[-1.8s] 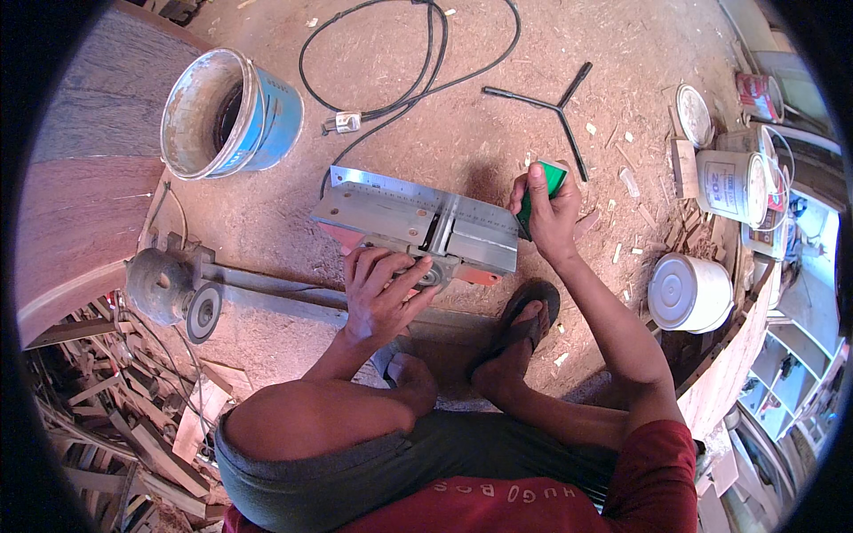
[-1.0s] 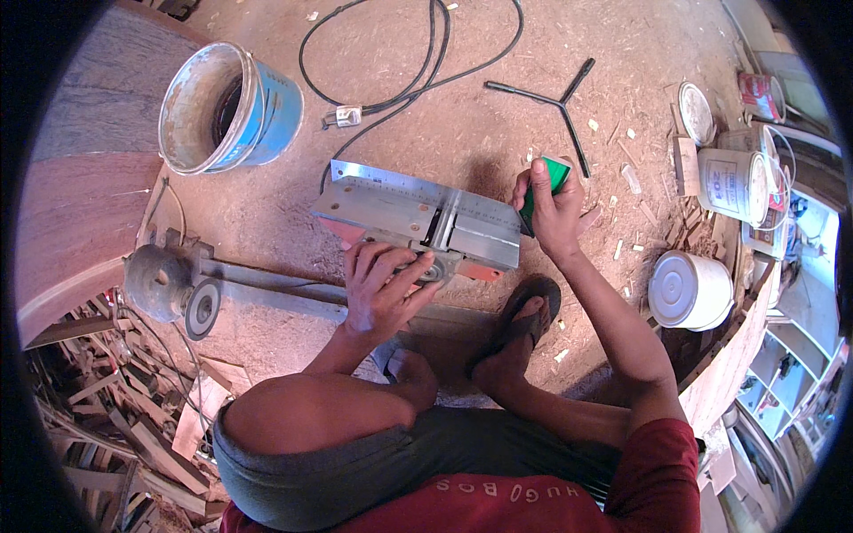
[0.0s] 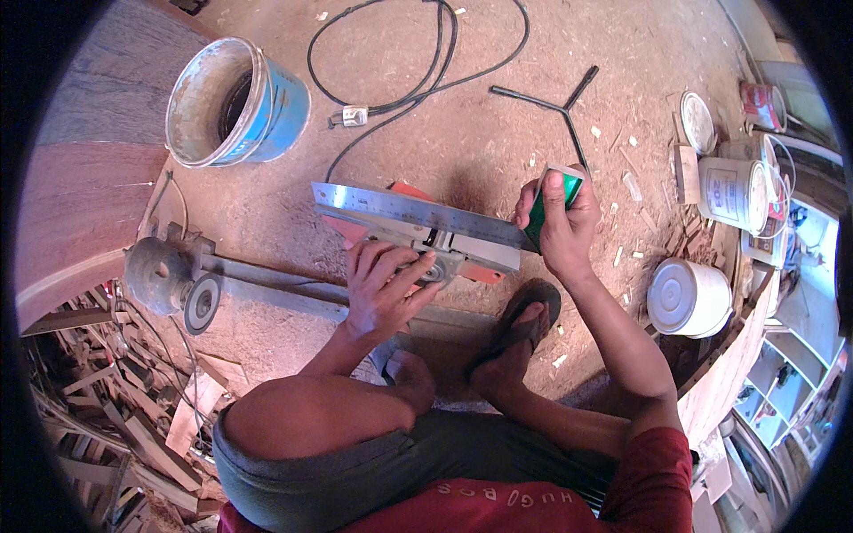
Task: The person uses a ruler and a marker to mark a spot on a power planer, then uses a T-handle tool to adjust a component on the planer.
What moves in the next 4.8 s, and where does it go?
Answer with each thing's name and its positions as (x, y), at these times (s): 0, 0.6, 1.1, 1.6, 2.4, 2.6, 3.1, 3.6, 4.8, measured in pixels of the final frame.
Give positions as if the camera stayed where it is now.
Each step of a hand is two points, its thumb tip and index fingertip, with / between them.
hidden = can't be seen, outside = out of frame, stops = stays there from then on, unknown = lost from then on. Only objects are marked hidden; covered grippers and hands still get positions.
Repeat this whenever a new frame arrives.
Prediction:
right hand: (549, 172)/(542, 183) (548, 185)/(542, 197) stops

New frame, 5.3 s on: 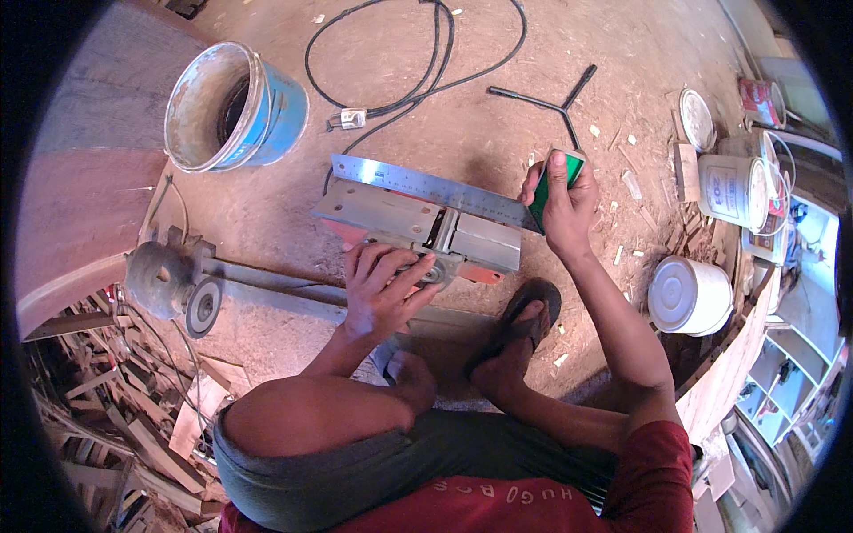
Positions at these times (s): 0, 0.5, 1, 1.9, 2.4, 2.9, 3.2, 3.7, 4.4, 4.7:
right hand: (552, 150)/(545, 162) (542, 149)/(536, 162) (542, 153)/(537, 164) (541, 162)/(535, 173) stops

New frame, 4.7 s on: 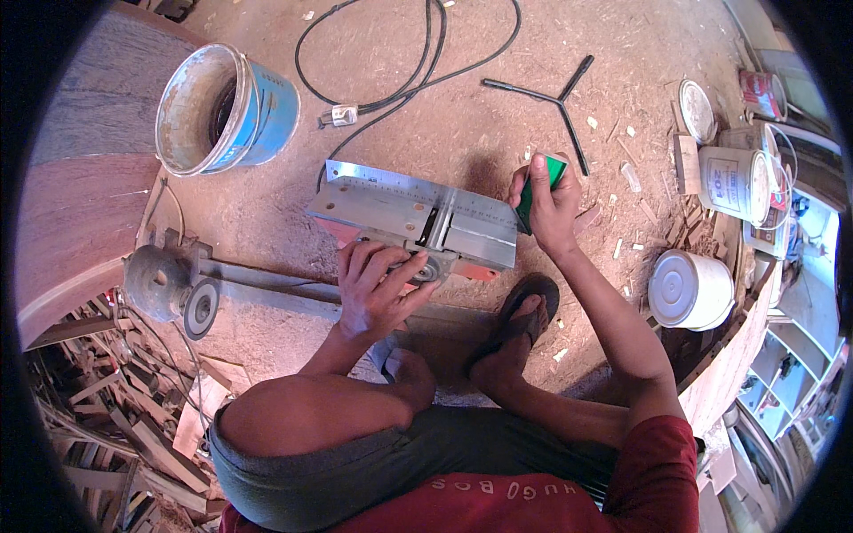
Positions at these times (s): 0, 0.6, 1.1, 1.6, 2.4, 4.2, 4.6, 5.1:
steel try square with green handle: (456, 200) (456, 200) (455, 201) (456, 201) (456, 200) (442, 226) stops
right hand: (534, 156)/(528, 166) (534, 156)/(529, 166) (536, 156)/(530, 166) (535, 157)/(530, 165) (536, 156)/(530, 166) (542, 184)/(538, 195) stops

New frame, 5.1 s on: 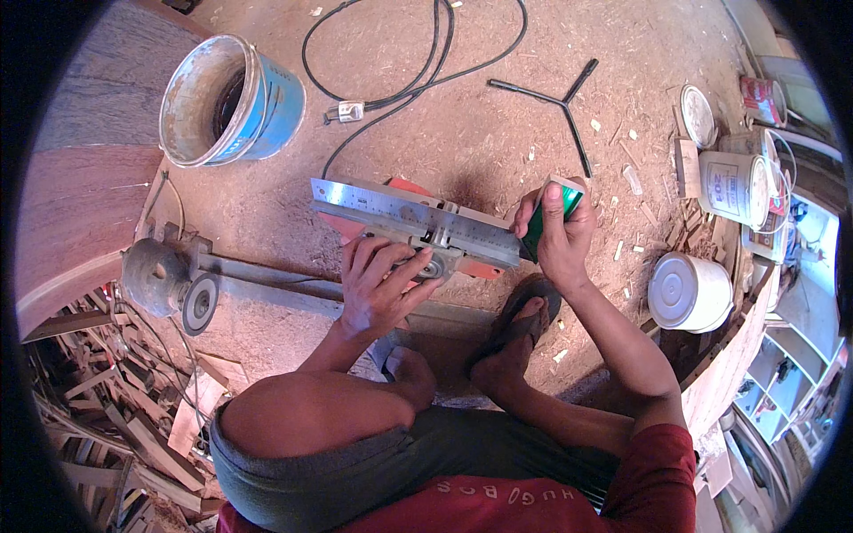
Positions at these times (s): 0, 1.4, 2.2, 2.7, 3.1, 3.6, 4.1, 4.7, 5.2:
steel try square with green handle: (448, 223) (449, 224) (449, 222) (450, 222) (450, 223) (473, 143) (455, 132) stops
black Y-shaped socket wrench: (565, 104) (565, 104) (565, 104) (565, 104) (565, 104) (565, 104) (565, 99) (642, 54) (600, 34)
right hand: (549, 184)/(544, 194) (547, 183)/(542, 193) (547, 181)/(543, 192) (547, 182)/(543, 193) (549, 183)/(545, 194) (572, 135)/(548, 140) (557, 110)/(559, 94) (629, 42)/(628, 50) (597, 48)/(573, 41)

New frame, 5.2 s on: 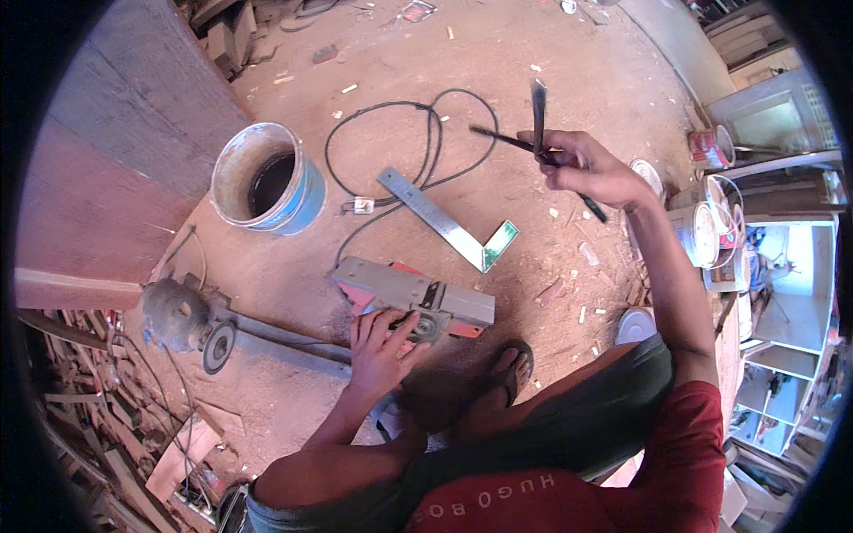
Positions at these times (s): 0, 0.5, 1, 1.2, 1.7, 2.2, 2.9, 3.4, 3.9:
black Y-shaped socket wrench: (540, 151) (566, 146) (494, 188) (466, 219) (454, 228) stops
left hand: (425, 348)/(417, 317) (435, 343)/(422, 313) (432, 342)/(430, 319) (431, 344)/(432, 320) stops
right hand: (543, 157)/(529, 152) (555, 128)/(552, 149) (496, 197)/(491, 190) (469, 232)/(466, 222) (461, 241)/(458, 232) (462, 245)/(459, 235) (463, 246)/(461, 237) stops

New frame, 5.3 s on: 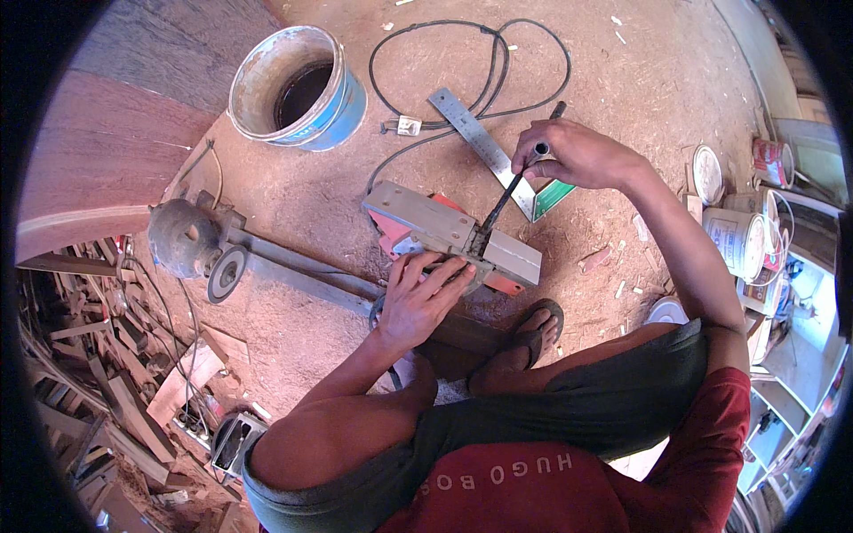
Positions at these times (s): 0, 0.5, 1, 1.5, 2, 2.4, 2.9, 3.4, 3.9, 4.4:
black Y-shaped socket wrench: (526, 164) (524, 164) (529, 162) (524, 159) (524, 156) (522, 156) (519, 157) (520, 146) (519, 167) (521, 167)
left hand: (457, 294)/(469, 271) (456, 295)/(469, 271) (456, 294)/(469, 270) (456, 294)/(470, 270) (457, 295)/(470, 270) (457, 295)/(470, 270) (455, 295)/(470, 270) (458, 289)/(449, 237) (457, 284)/(461, 212) (459, 281)/(462, 212)
right hand: (527, 179)/(523, 170) (525, 179)/(521, 170) (525, 175)/(520, 166) (528, 177)/(516, 163) (524, 172)/(518, 157) (521, 171)/(510, 152) (516, 171)/(518, 152) (518, 160)/(514, 148) (517, 181)/(513, 172) (521, 184)/(513, 176)

